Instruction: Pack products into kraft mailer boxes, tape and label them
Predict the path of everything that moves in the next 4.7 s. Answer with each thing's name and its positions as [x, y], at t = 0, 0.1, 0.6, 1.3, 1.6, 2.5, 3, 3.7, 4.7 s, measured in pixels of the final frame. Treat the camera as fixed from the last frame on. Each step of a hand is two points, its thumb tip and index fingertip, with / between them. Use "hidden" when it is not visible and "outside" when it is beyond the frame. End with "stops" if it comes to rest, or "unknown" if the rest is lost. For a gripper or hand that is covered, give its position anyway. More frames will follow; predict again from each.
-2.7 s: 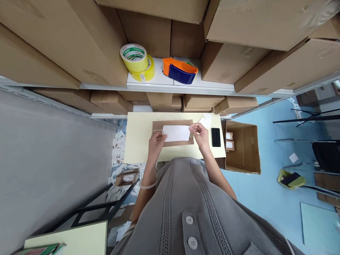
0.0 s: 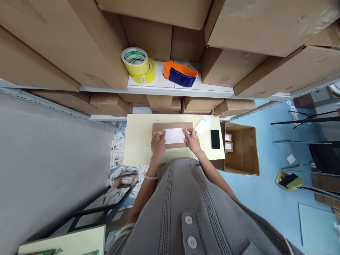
white shipping label: [174, 135] [174, 135] [174, 135] [176, 135] [187, 149] [235, 207] [259, 196] [273, 178] [192, 152]
taped kraft mailer box: [173, 135] [173, 135] [173, 135] [172, 135] [181, 150] [224, 201] [247, 191] [262, 176] [190, 151]
left hand: [164, 140]/[165, 131] [164, 140]/[165, 131] [164, 140]/[165, 131] [155, 142]/[155, 140] [168, 163]/[166, 162] [209, 214]/[203, 205] [233, 201]/[225, 195] [253, 189]/[241, 182] [174, 162]/[168, 154]
right hand: [185, 139]/[182, 130] [185, 138]/[182, 130] [185, 138]/[182, 130] [191, 141]/[192, 136] [203, 150]/[201, 142] [254, 214]/[246, 200] [273, 201]/[265, 190] [286, 181]/[277, 172] [206, 160]/[206, 150]

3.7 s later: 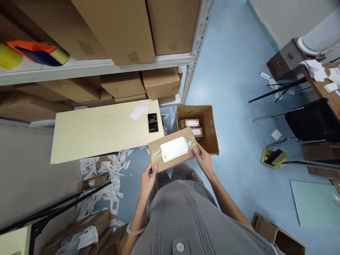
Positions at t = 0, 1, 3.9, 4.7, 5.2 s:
white shipping label: [174, 149] [109, 135] [49, 115] [42, 116] [42, 116]
taped kraft mailer box: [173, 150] [104, 137] [49, 120] [46, 121] [46, 121]
left hand: [156, 165]/[154, 160] [71, 150]/[74, 144] [9, 146]/[5, 141] outside outside
right hand: [194, 149]/[195, 143] [114, 143]/[121, 134] [43, 132]/[49, 119] outside unknown

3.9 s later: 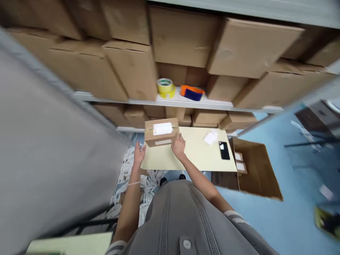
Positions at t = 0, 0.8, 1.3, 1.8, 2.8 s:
green and white product carton: hidden outside outside [140, 164] [192, 150]
left hand: [144, 147]/[139, 142] outside outside [138, 175]/[137, 173] [192, 157]/[189, 153]
right hand: [172, 142]/[176, 133] outside unknown

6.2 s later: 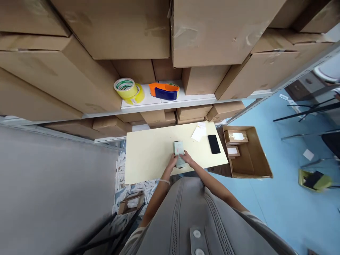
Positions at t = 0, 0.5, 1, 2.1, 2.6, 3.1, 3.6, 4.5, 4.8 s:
green and white product carton: [180, 154] [180, 145] [183, 148] [183, 150] [185, 151] [189, 152] [188, 151] [186, 150] [185, 150]
left hand: [181, 153]/[179, 153] [179, 145]/[178, 144] [179, 147]/[178, 151] [190, 159]/[184, 147] [190, 159]/[185, 147] [187, 154]/[186, 146] [182, 144]/[183, 146] [188, 156]/[183, 143] [187, 158]/[184, 144]
right hand: [179, 154]/[181, 150] [183, 149]/[184, 145] [189, 150]/[190, 150] [186, 157]/[185, 142] [187, 153]/[184, 143] [197, 147]/[198, 141] [195, 157]/[190, 150] [189, 155]/[189, 145] [186, 156]/[187, 145]

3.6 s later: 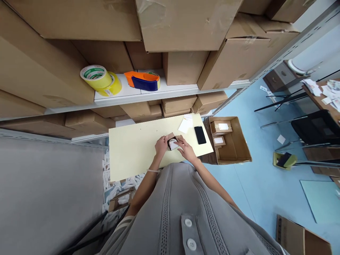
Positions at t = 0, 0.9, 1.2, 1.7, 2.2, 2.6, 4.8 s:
green and white product carton: [173, 143] [173, 144] [171, 144] [167, 139] [164, 132] [162, 124] [162, 124]
pink bottle: hidden [172, 142] [172, 139] [171, 134] [203, 119] [218, 109] [229, 129]
left hand: [167, 137]/[168, 139] [173, 148]/[168, 136] [173, 150]/[169, 137] [171, 143]/[166, 135] unknown
right hand: [180, 148]/[174, 142] [174, 147]/[174, 137] [171, 148]/[173, 138] [171, 138]/[173, 128] [228, 113]/[219, 114] [211, 111]/[207, 109] [251, 139]/[253, 133]

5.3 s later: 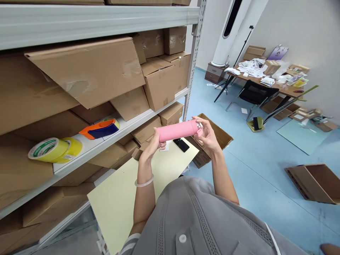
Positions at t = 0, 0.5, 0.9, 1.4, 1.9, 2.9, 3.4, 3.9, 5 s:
green and white product carton: [138, 154] [138, 154] [138, 154] [138, 154] [138, 154] [138, 159] [141, 156] [139, 158] [139, 165]
pink bottle: [177, 131] [177, 130] [178, 131] [153, 141] [134, 151] hidden hidden hidden hidden
left hand: [156, 127]/[166, 133] [172, 142]/[159, 123] [171, 143]/[158, 124] [153, 150]/[138, 143] [133, 166]/[117, 166] [144, 163]/[134, 156] [144, 162]/[136, 152] [145, 161]/[140, 157] [137, 167]/[134, 161]
right hand: [195, 133]/[200, 121] [195, 121]/[188, 121] [195, 129]/[194, 115] [165, 128]/[161, 126] [131, 145]/[138, 139] [137, 162]/[138, 157] [147, 152]/[147, 145] [139, 155]/[138, 146] [141, 166]/[136, 158]

